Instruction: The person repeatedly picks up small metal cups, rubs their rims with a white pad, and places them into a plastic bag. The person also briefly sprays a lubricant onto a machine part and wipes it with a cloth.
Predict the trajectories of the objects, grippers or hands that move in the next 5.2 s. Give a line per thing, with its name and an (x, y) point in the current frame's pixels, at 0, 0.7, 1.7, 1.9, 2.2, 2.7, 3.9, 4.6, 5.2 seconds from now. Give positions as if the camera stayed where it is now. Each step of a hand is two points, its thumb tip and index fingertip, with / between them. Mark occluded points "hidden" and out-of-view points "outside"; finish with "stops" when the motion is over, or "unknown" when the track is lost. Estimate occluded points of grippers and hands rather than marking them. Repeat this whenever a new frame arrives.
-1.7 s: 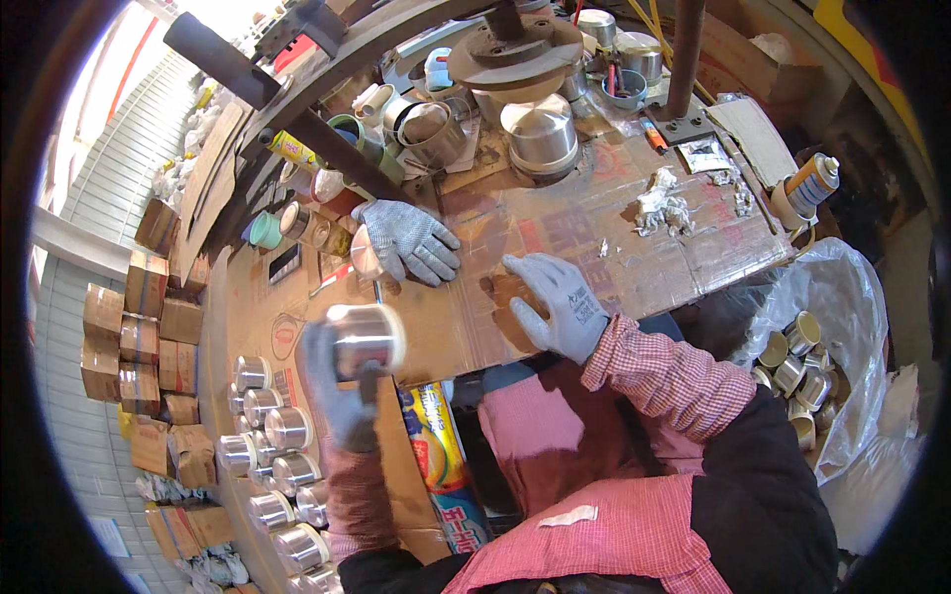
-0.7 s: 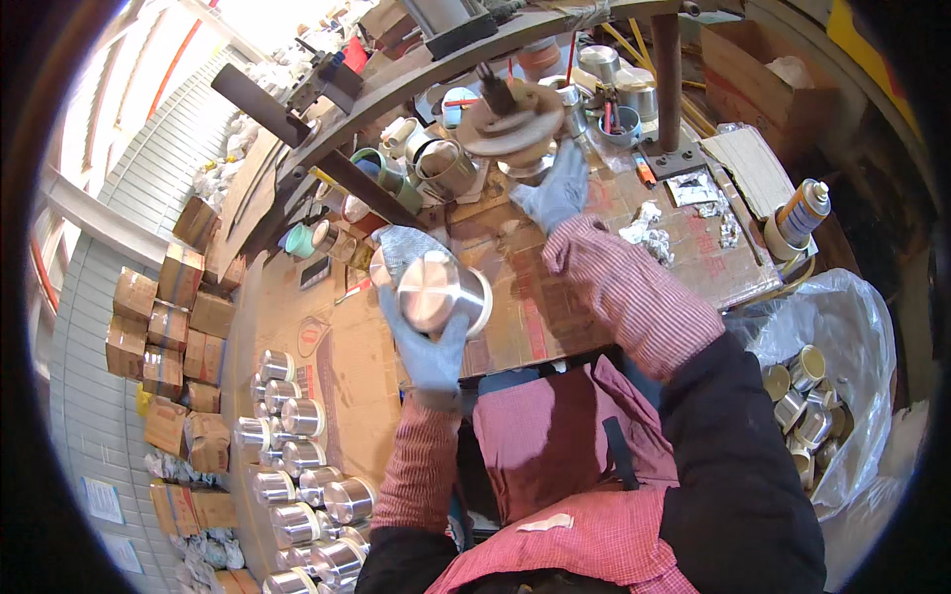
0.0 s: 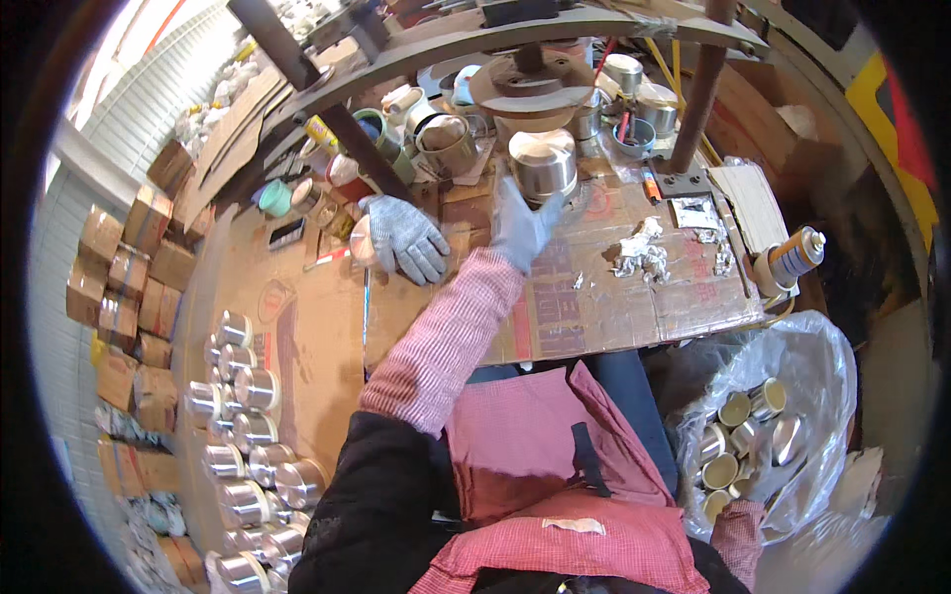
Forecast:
steel cup with white rim: hidden hidden (258, 355) (286, 375) (286, 375) (286, 375) (286, 375) (286, 375) (321, 359)
steel cup with white rim: hidden hidden (197, 404) (203, 404) (212, 403) (275, 296) (451, 196) (545, 172) (545, 172)
left hand: (554, 201)/(506, 167) (346, 338)/(311, 327) (263, 347)/(261, 333) (217, 345)/(199, 335) (214, 384)/(189, 381) (274, 283)/(261, 251) (476, 211)/(389, 192) (426, 271)/(390, 237) (328, 353)/(304, 323)
right hand: (772, 439)/(809, 440) (418, 338)/(396, 311) (425, 350)/(407, 317) (422, 349)/(405, 318) (421, 351)/(405, 320) (412, 331)/(398, 298) (536, 176)/(591, 135) (774, 443)/(810, 443) (678, 363)/(712, 329)

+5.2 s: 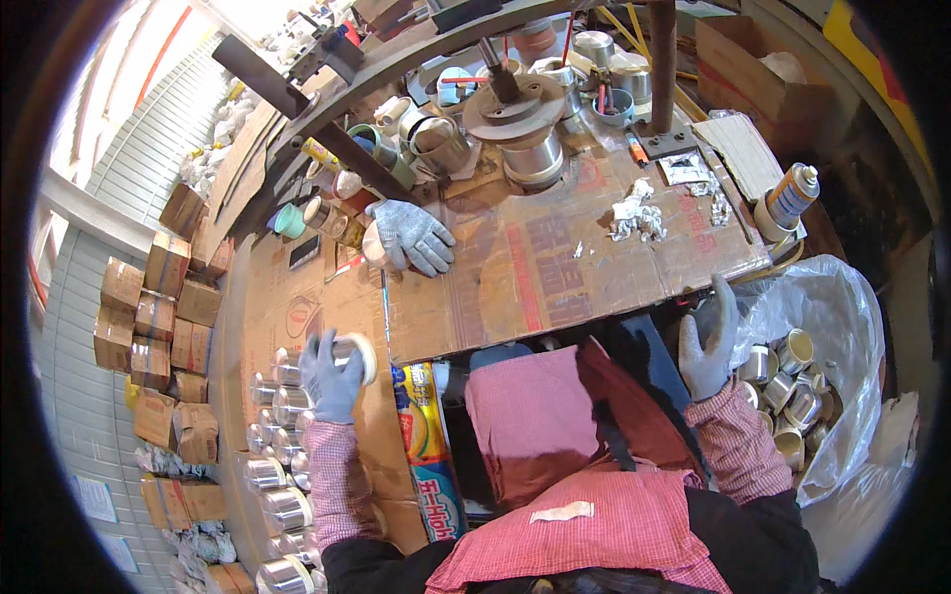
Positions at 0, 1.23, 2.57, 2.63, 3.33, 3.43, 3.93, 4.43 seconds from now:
steel cup with white rim: (349, 361) (460, 274) (529, 149) (529, 149) (529, 149) (529, 149) (529, 149) (524, 138)
steel cup with white rim: (323, 430) (323, 430) (321, 432) (321, 433) (389, 340) (428, 309) (452, 292) (453, 191)
left hand: (355, 355)/(330, 330) (473, 297)/(418, 262) (328, 415)/(291, 406) (329, 422)/(296, 411) (392, 353)/(362, 322) (433, 327)/(407, 290) (468, 316)/(405, 286) (483, 206)/(403, 195)
right hand: (691, 319)/(718, 280) (556, 205)/(589, 167) (759, 327)/(783, 304) (741, 317)/(764, 290) (709, 320)/(725, 286) (696, 320)/(711, 284) (614, 272)/(619, 232) (509, 154)/(553, 106)

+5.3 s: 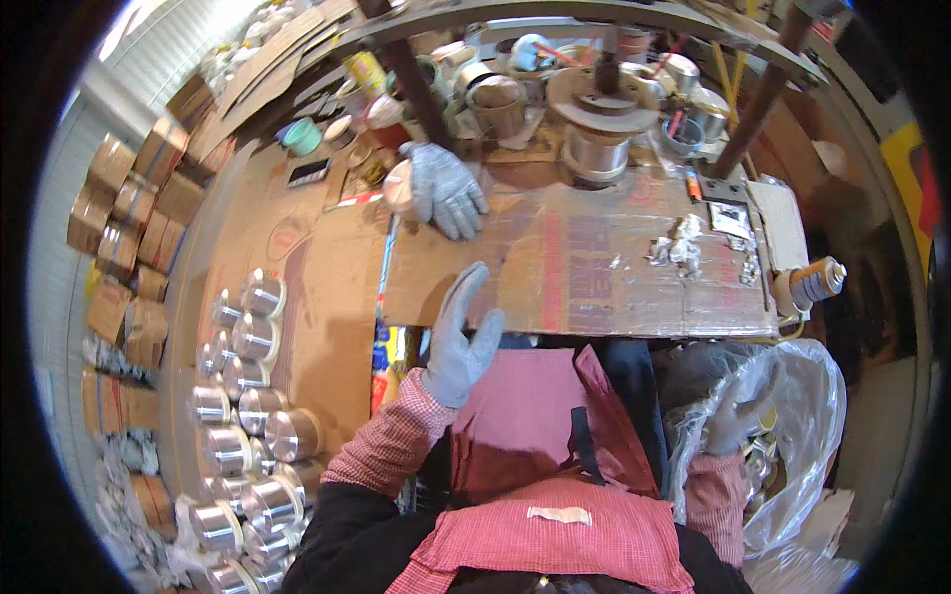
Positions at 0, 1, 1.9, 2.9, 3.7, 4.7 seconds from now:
steel cup with white rim: (596, 151) (596, 151) (596, 151) (683, 258) hidden hidden
steel cup with white rim: (263, 294) (263, 294) (331, 254) (564, 132) (598, 149) (598, 149)
steel cup with white rim: (256, 337) (256, 337) (256, 337) (256, 337) (317, 331) (493, 272)
left hand: (500, 314)/(482, 269) (255, 309)/(244, 293) (343, 261)/(314, 223) (579, 149)/(515, 106) (325, 293)/(289, 272) (510, 302)/(433, 248)
right hand: (733, 387)/(774, 371) (560, 276)/(568, 233) (546, 275)/(550, 232) (665, 292)/(719, 258) (751, 390)/(789, 383) (655, 353)/(674, 320)

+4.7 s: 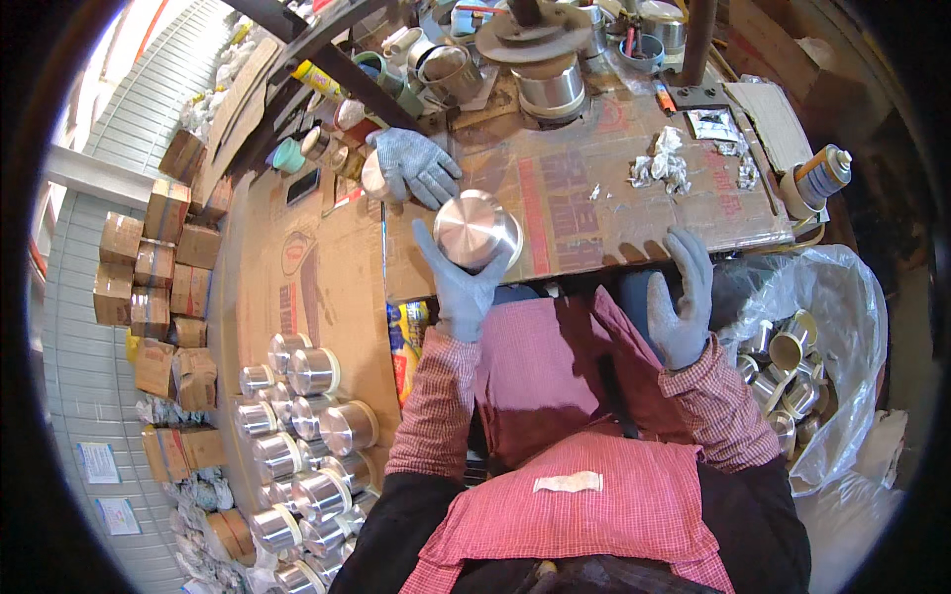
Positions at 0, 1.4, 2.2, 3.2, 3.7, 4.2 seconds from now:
steel cup with white rim: (550, 86) (539, 74) (796, 327) hidden hidden hidden
steel cup with white rim: (475, 232) (475, 152) (549, 86) stops
steel cup with white rim: (314, 371) (314, 371) (314, 371) (346, 311) (486, 231) (505, 213)
left hand: (502, 257)/(417, 223) (491, 175)/(407, 150) (438, 190)/(401, 168) (366, 333)/(329, 297) (498, 269)/(504, 243) (529, 247)/(447, 198)
right hand: (659, 279)/(669, 240) (519, 96)/(572, 55) (780, 342)/(822, 336) (741, 296)/(768, 267) (702, 283)/(721, 243) (569, 126)/(618, 95)

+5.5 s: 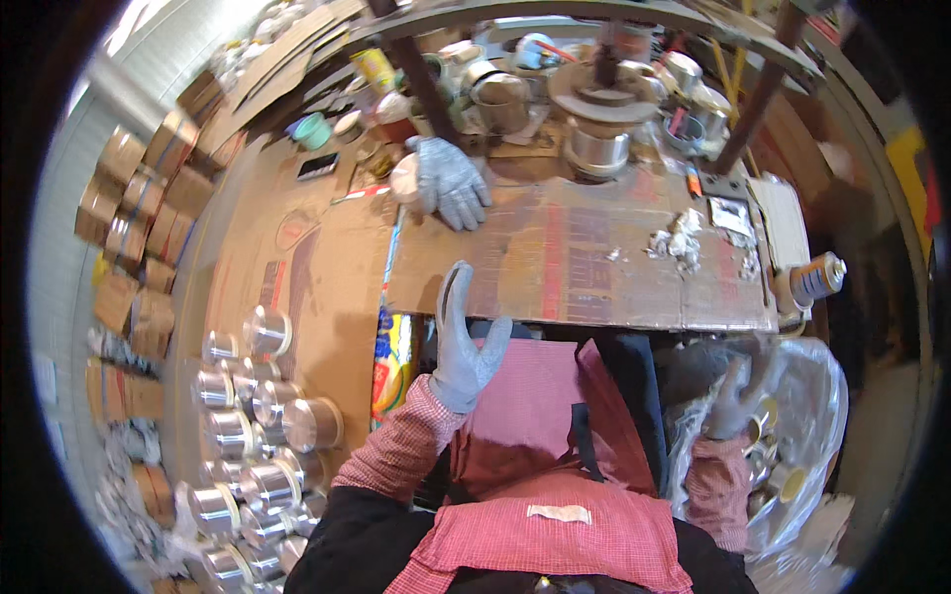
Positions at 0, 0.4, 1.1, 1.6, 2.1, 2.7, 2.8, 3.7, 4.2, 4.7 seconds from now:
steel cup with white rim: (597, 146) (597, 146) (597, 146) (597, 146) (621, 152) hidden hidden hidden hidden hidden
steel cup with white rim: (267, 330) (267, 330) (447, 268) (459, 260) (502, 162) (597, 139) stops
black smartphone: (318, 165) (318, 165) (318, 165) (318, 165) (318, 165) (318, 165) (318, 165) (316, 179) (315, 184) (315, 190)
left hand: (509, 317)/(468, 267) (321, 263)/(281, 251) (455, 281)/(456, 224) (469, 287)/(401, 243) (525, 181)/(450, 141) (573, 192)/(553, 151) (487, 201)/(473, 170) (328, 171)/(307, 182) (324, 175)/(298, 184) (216, 286)/(188, 301)
right hand: (738, 367)/(771, 345) (565, 264)/(578, 225) (550, 279)/(553, 243) (594, 196)/(643, 175) (594, 166)/(654, 135) (772, 441)/(806, 446) (763, 413)/(797, 416) (607, 276)/(588, 257) (620, 288)/(622, 266) (613, 282)/(623, 260)

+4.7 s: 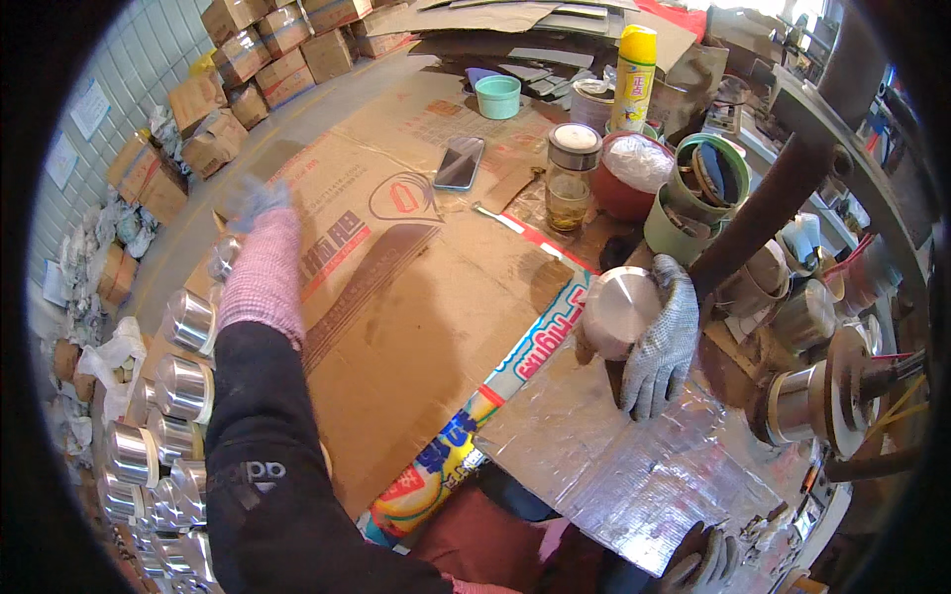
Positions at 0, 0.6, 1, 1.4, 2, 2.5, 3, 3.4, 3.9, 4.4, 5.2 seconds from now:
steel cup with white rim: (798, 404) (798, 404) (798, 404) (798, 404) (798, 404) (798, 404) (798, 404) (798, 404) (798, 404) (798, 404) (791, 374)
steel cup with white rim: (226, 258) (226, 258) (226, 258) (226, 258) (226, 258) (226, 258) (226, 258) (226, 258) (334, 268) (406, 307) (683, 448)
left hand: (278, 182)/(238, 176) (378, 195)/(359, 175) (480, 169)/(437, 154) (469, 168)/(437, 153) (470, 163)/(432, 154) (474, 164)/(435, 154) (472, 161)/(433, 150) (464, 180)/(435, 145) (366, 245)/(334, 216) (419, 307)/(376, 244) (652, 460)/(636, 344)
right hand: (701, 545)/(722, 527) (700, 552)/(718, 533) (701, 540)/(717, 529) (699, 539)/(716, 533) (700, 551)/(714, 532) (698, 549)/(717, 536) (694, 549)/(711, 538) (696, 557)/(708, 538) (688, 547)/(704, 530) (687, 538)/(703, 522) (772, 369)/(818, 358)

